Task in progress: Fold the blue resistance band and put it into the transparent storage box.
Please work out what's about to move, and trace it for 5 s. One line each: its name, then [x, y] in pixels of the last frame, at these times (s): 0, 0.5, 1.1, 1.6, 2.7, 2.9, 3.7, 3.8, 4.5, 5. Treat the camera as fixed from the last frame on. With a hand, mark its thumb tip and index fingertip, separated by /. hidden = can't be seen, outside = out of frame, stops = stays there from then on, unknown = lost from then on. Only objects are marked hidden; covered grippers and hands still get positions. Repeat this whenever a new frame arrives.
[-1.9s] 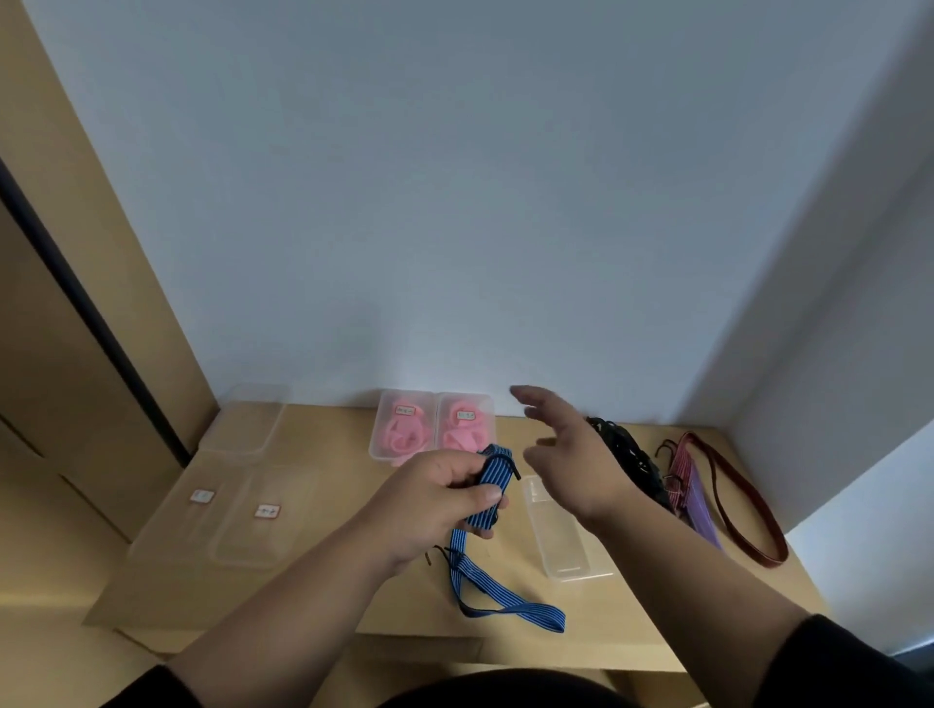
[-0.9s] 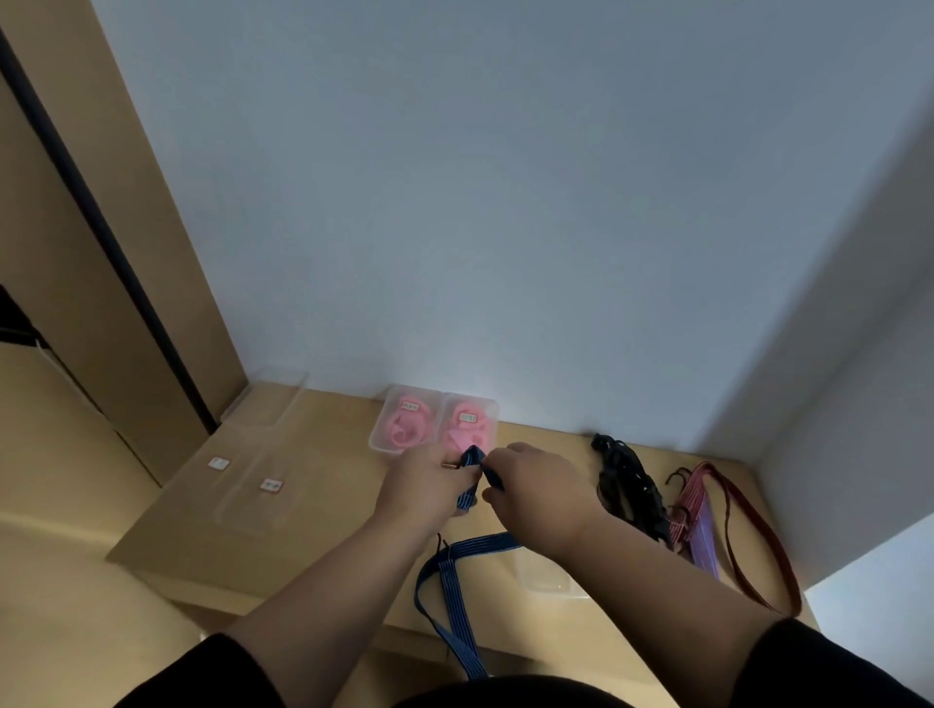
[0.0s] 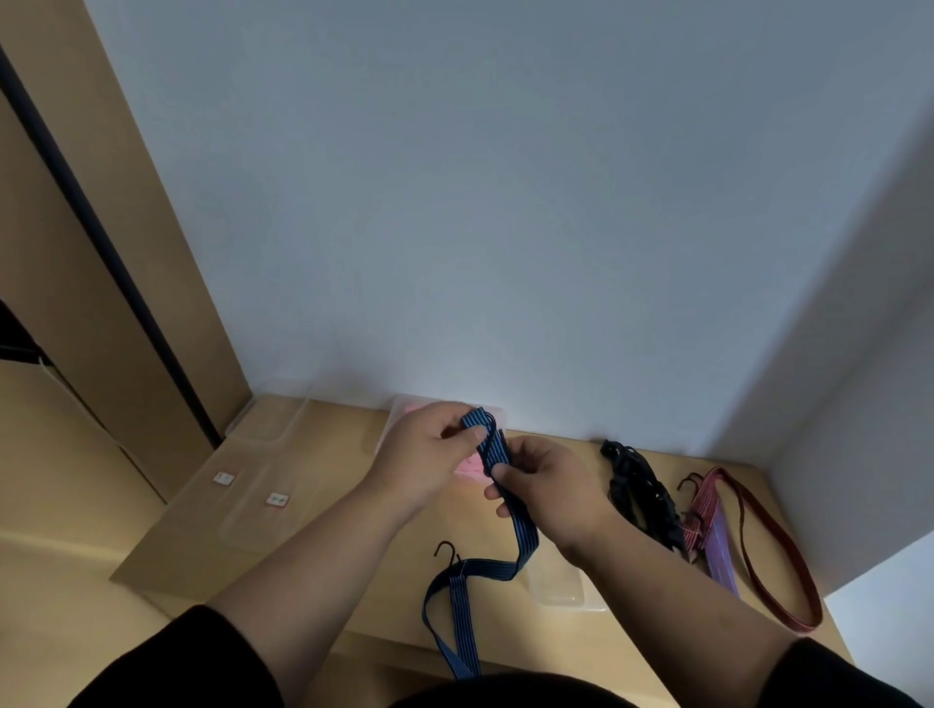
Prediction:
blue striped resistance band: [504, 489] [506, 522] [511, 529] [509, 514] [518, 529] [521, 521] [518, 514] [518, 514] [508, 516] [500, 515]
left hand: [477, 427]/[491, 424] [490, 449]/[508, 434] [475, 461]/[498, 450] [477, 441]/[476, 413] [485, 508]/[486, 506] [482, 489]/[487, 495] [470, 478]/[485, 479] [474, 471]/[485, 472] [501, 480]/[505, 449] [480, 473]/[477, 471]
right hand: [499, 470]/[485, 464] [506, 466]/[477, 481] [495, 476]/[477, 480] [492, 477]/[484, 500] [488, 491]/[482, 509] [492, 471]/[486, 496] [507, 489]/[490, 502] [509, 485]/[492, 501] [507, 457]/[491, 478] [502, 468]/[485, 493]

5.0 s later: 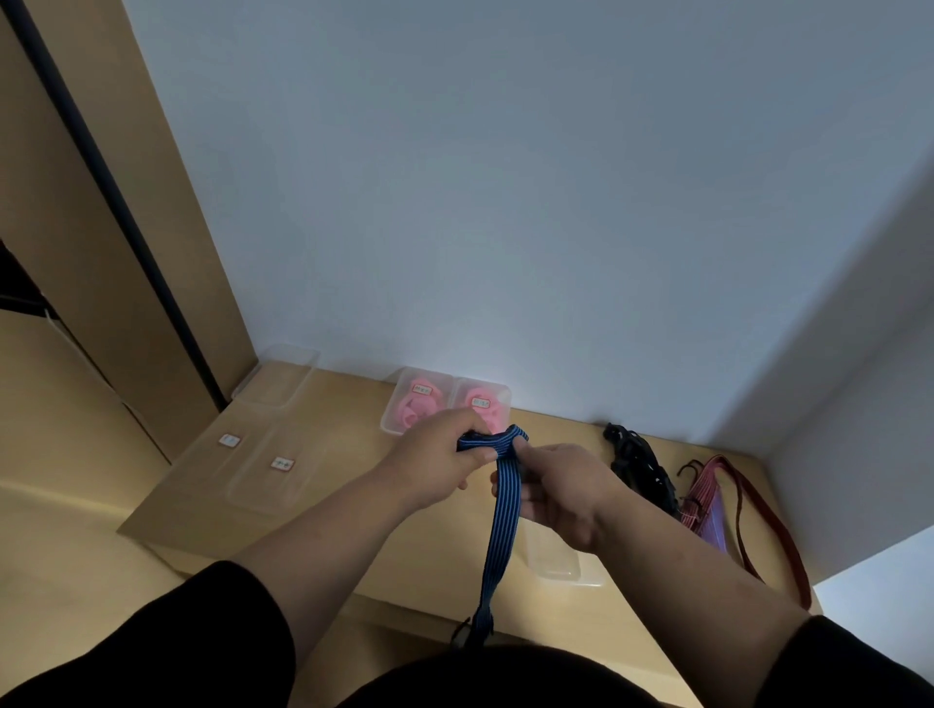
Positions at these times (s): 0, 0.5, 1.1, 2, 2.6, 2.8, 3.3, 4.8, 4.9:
blue striped resistance band: [508, 489] [514, 499] [514, 492] [521, 487] [510, 506] [507, 516] [503, 498] [494, 508] [498, 513]
left hand: [489, 447]/[486, 444] [482, 457]/[488, 449] [486, 448]/[490, 464] [478, 447]/[486, 456] [478, 454]/[486, 448] [475, 463]/[487, 447] [471, 448]/[477, 465] [474, 464]/[472, 458] [476, 469]/[477, 459]
right hand: [512, 442]/[494, 467] [508, 434]/[482, 483] [497, 444]/[485, 467] [511, 440]/[494, 460] [489, 463]/[478, 485] [499, 441]/[478, 481] [492, 447]/[475, 473] [482, 441]/[462, 485] [489, 436]/[464, 481]

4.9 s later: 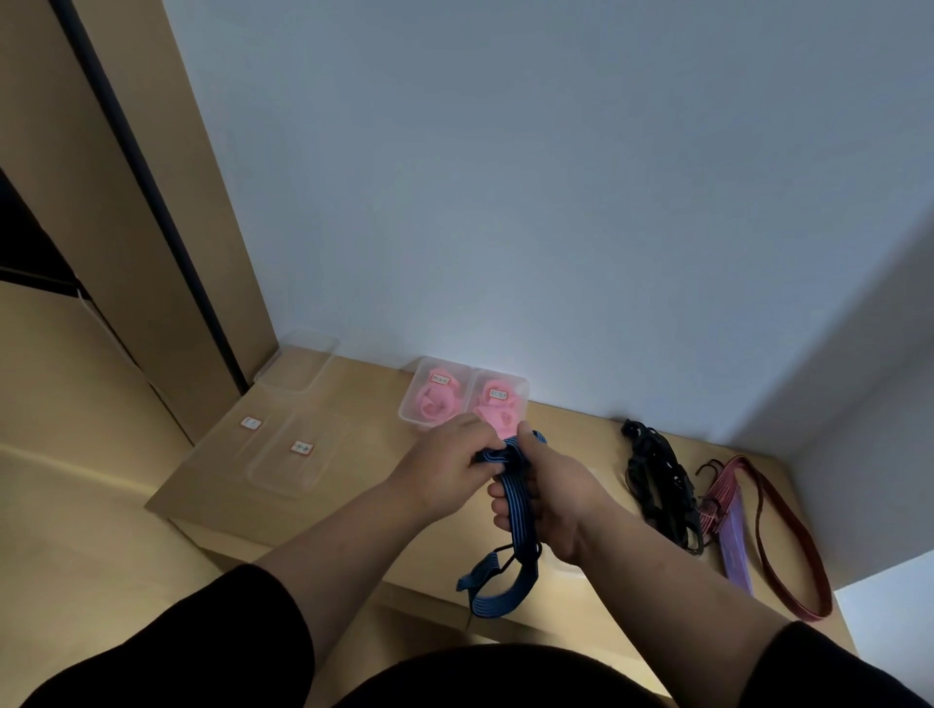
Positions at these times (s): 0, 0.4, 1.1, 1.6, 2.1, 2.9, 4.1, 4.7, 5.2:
blue striped resistance band: [518, 504] [523, 493] [514, 513] [527, 485] [527, 489] [513, 458] [479, 501] [480, 556] [490, 493]
left hand: [496, 459]/[497, 449] [495, 453]/[501, 457] [501, 470]/[516, 452] [509, 520]/[505, 488] [497, 535]/[507, 519] [468, 543]/[470, 546] [487, 483]/[492, 478] [485, 533]/[483, 538] [493, 471]/[487, 469]
right hand: [511, 427]/[485, 471] [505, 443]/[487, 479] [524, 434]/[486, 476] [533, 434]/[510, 453] [533, 436]/[510, 457] [514, 418]/[488, 440] [491, 511]/[481, 515] [499, 549]/[523, 545] [520, 485]/[510, 492]

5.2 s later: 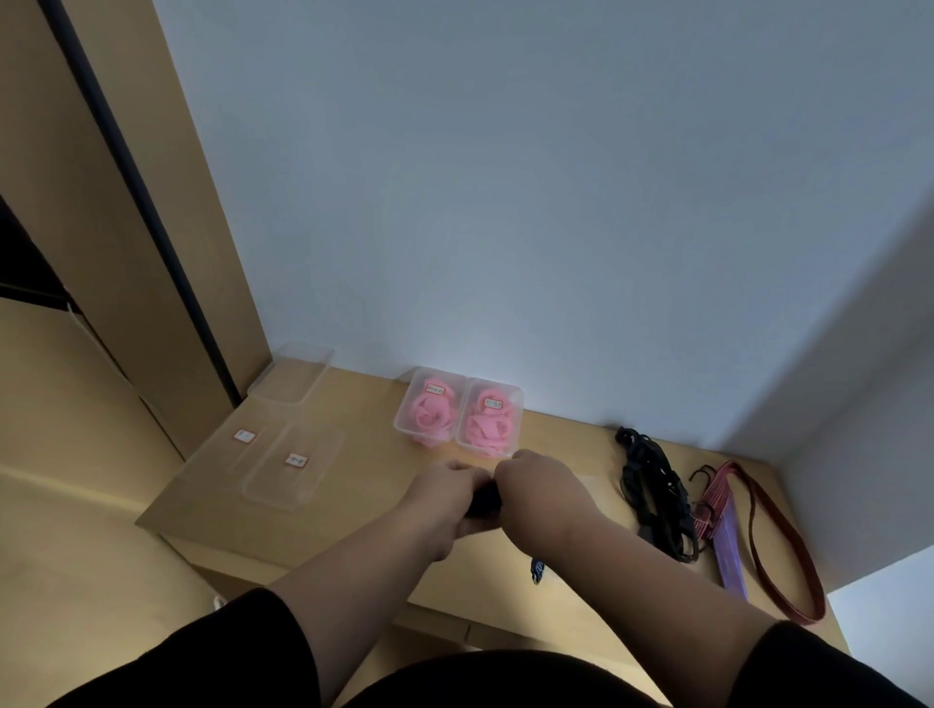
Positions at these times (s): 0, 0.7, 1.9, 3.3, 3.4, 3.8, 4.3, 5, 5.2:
blue striped resistance band: [487, 502] [495, 392] [492, 413] [477, 398] [479, 400] [483, 417] [469, 436] [455, 451] [463, 448]
left hand: [490, 481]/[485, 478] [495, 374]/[491, 361] [492, 419]/[505, 393] [466, 369]/[478, 380] [467, 371]/[481, 389] [483, 378]/[494, 417] [495, 426]/[489, 431] [455, 419]/[474, 439] [461, 428]/[479, 439]
right hand: [517, 494]/[508, 501] [505, 426]/[504, 400] [491, 422]/[509, 437] [462, 414]/[473, 408] [461, 414]/[474, 402] [461, 432]/[479, 396] [453, 452]/[462, 405] [481, 444]/[493, 456] [483, 439]/[497, 455]

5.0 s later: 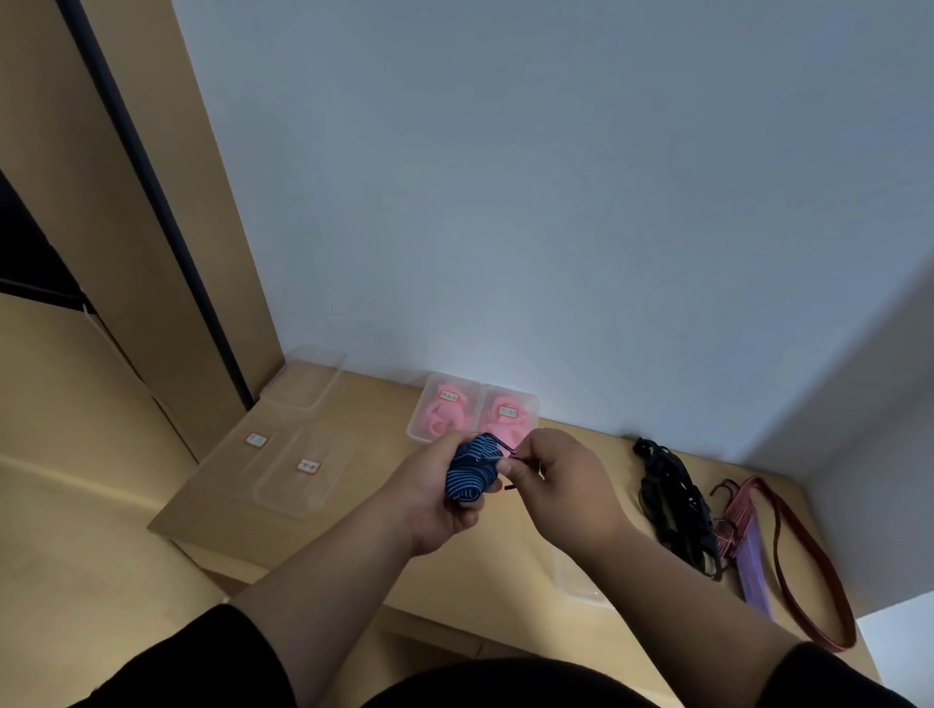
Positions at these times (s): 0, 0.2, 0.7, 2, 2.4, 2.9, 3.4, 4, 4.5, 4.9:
blue striped resistance band: [474, 467] [482, 464] [481, 461] [486, 435] [490, 438] [497, 442] [471, 438] [504, 459] [502, 454] [495, 450]
left hand: [474, 433]/[493, 454] [479, 442]/[499, 455] [482, 450]/[498, 447] [491, 430]/[507, 424] [492, 434]/[506, 439] [518, 438]/[515, 428] [481, 431]/[476, 420] [506, 475]/[490, 452] [511, 467]/[497, 456] [514, 435]/[506, 435]
right hand: [501, 461]/[514, 474] [504, 455]/[519, 472] [479, 488]/[479, 414] [501, 441]/[496, 435] [504, 444]/[492, 448] [527, 433]/[509, 432] [555, 449]/[541, 451] [524, 461]/[533, 473] [539, 475]/[532, 464] [529, 465]/[521, 443]

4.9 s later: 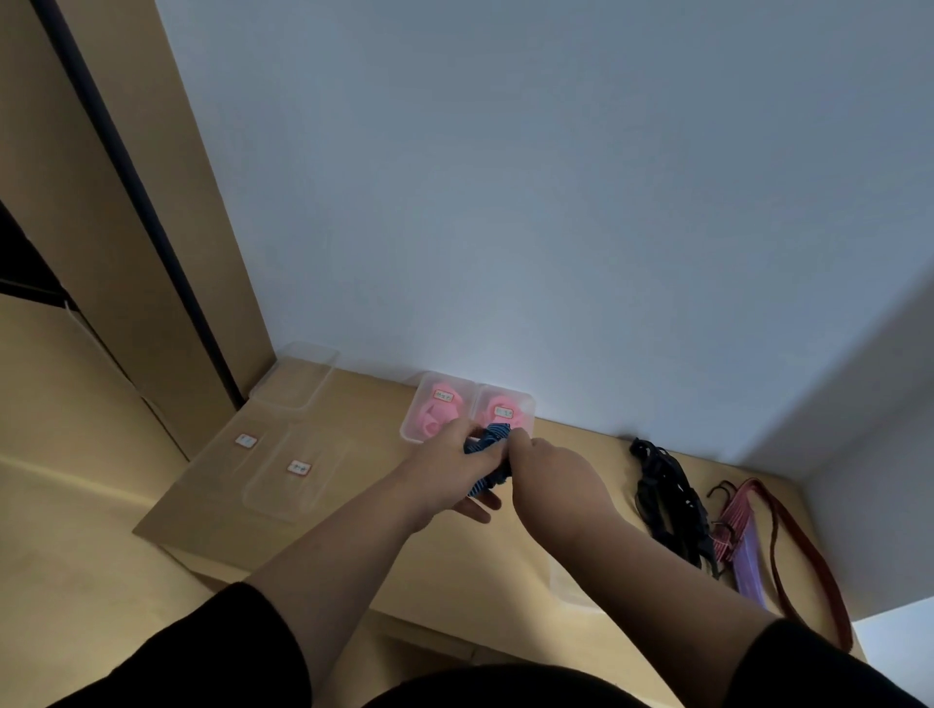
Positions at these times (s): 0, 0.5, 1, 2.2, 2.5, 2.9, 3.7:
blue striped resistance band: [489, 457] [481, 456] [517, 472] [577, 533] [567, 534] [566, 543] [569, 535]
open transparent storage box: [571, 582] [571, 582] [571, 582] [571, 582] [568, 564] stops
left hand: [509, 442]/[500, 441] [490, 425]/[498, 427] [511, 458]/[531, 445] [573, 536]/[579, 526] [558, 538]/[546, 505] [552, 539]/[542, 500] [555, 543]/[541, 509]
right hand: [524, 472]/[515, 449] [522, 474]/[508, 456] [533, 468]/[518, 470] [585, 525]/[587, 534] [579, 529]/[574, 530] [576, 536]/[576, 541] [581, 544]/[575, 554]

